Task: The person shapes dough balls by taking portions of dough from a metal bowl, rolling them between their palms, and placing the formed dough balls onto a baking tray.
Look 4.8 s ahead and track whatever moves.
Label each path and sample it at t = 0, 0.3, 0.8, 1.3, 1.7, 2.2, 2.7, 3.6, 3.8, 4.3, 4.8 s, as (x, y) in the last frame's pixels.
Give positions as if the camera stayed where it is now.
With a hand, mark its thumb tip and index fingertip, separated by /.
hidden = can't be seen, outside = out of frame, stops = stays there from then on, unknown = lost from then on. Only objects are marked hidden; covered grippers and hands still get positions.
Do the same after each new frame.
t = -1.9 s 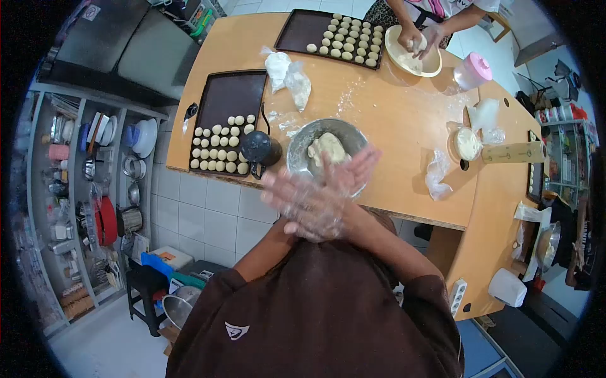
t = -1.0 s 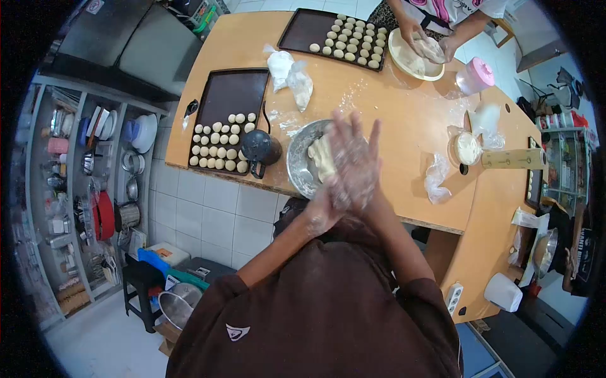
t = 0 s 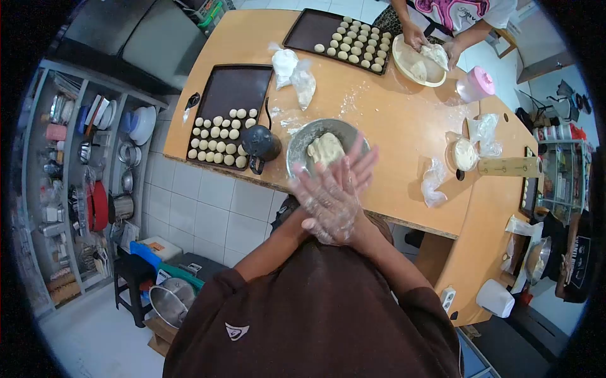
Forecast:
small dough ball: hidden hidden hidden hidden hidden hidden (333, 175) (305, 173) (273, 175) (206, 132) (221, 111)
left hand: (337, 153)/(363, 139) (323, 142)/(348, 122) (334, 146)/(352, 127) (330, 167)/(360, 135) (330, 157)/(361, 139) (334, 165)/(362, 148) (321, 160)/(344, 156) (298, 170)/(304, 166) (264, 170)/(269, 166) (201, 128)/(207, 125) (219, 110)/(219, 104)
right hand: (301, 225)/(293, 182) (327, 197)/(321, 156) (301, 227)/(295, 182) (329, 157)/(362, 141) (296, 199)/(300, 151) (335, 146)/(361, 110) (332, 146)/(340, 109) (334, 174)/(338, 154) (341, 173)/(344, 158) (327, 169)/(330, 157) (328, 180)/(333, 169)

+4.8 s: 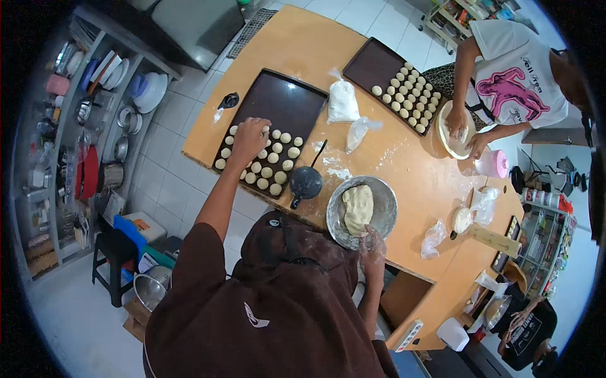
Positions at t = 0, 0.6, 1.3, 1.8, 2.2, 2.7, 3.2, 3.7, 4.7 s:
large lump of dough: (357, 208) (357, 208) (357, 208) (357, 208) (357, 208) (366, 203) (370, 205) (370, 207) (376, 217)
left hand: (267, 131)/(268, 125) (267, 131)/(270, 123) (266, 132)/(270, 121) (260, 150)/(255, 137) (349, 235)/(368, 217) (348, 235)/(374, 212) (354, 229)/(377, 214) stops
right hand: (363, 237)/(368, 227) (363, 232)/(369, 224) (363, 230)/(370, 222) (385, 234)/(395, 226) (361, 236)/(371, 222) (365, 229)/(372, 215) (362, 229)/(367, 219) (364, 228)/(372, 217) (362, 240)/(368, 237)

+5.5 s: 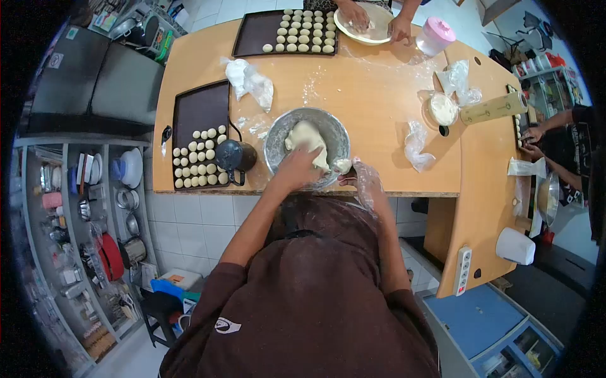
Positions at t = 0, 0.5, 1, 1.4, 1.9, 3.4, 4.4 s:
small dough ball: (342, 165) (308, 168) hidden hidden hidden hidden hidden
left hand: (322, 173)/(323, 145) (309, 127)/(344, 129) (334, 160)/(355, 147) (311, 151)/(346, 130) (316, 176)/(343, 158) (281, 149)/(319, 139) (296, 167)/(336, 146)
right hand: (356, 161)/(342, 168) (296, 192)/(313, 157) (303, 185)/(337, 126) (282, 226)/(288, 144) (278, 208)/(277, 143) (296, 156)/(321, 103) (281, 193)/(287, 156)

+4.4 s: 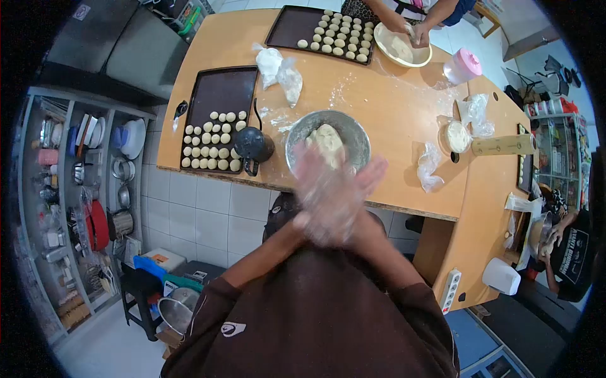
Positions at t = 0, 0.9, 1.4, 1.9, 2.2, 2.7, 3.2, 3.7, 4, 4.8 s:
left hand: (333, 168)/(371, 155) (282, 141)/(318, 119) (278, 173)/(293, 134) (247, 163)/(285, 152) (219, 154)/(256, 143) (176, 148)/(201, 141) (169, 126)/(204, 116) (209, 137)/(240, 126) (171, 124)/(198, 110) (184, 131)/(194, 126)
right hand: (307, 191)/(318, 156) (300, 196)/(298, 153) (262, 218)/(246, 175) (243, 163)/(239, 117) (190, 155)/(190, 117) (170, 154)/(170, 118) (172, 174)/(171, 137) (157, 172)/(158, 135) (171, 176)/(169, 139) (179, 135)/(181, 104)

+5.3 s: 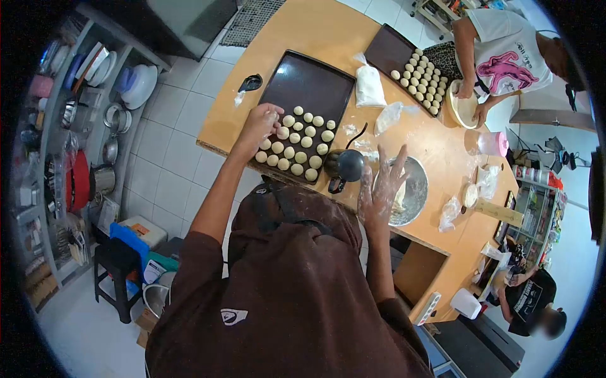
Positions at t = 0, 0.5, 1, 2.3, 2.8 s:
small dough ball: (274, 116) (281, 111) (288, 106) stops
left hand: (276, 113)/(282, 113) (290, 106)/(288, 101) (289, 110)/(289, 100) (292, 109)/(294, 100) (289, 110)/(293, 104)
right hand: (366, 169)/(381, 146) (376, 198)/(388, 185) (380, 194)/(390, 181) (376, 195)/(385, 186) (380, 199)/(388, 188)

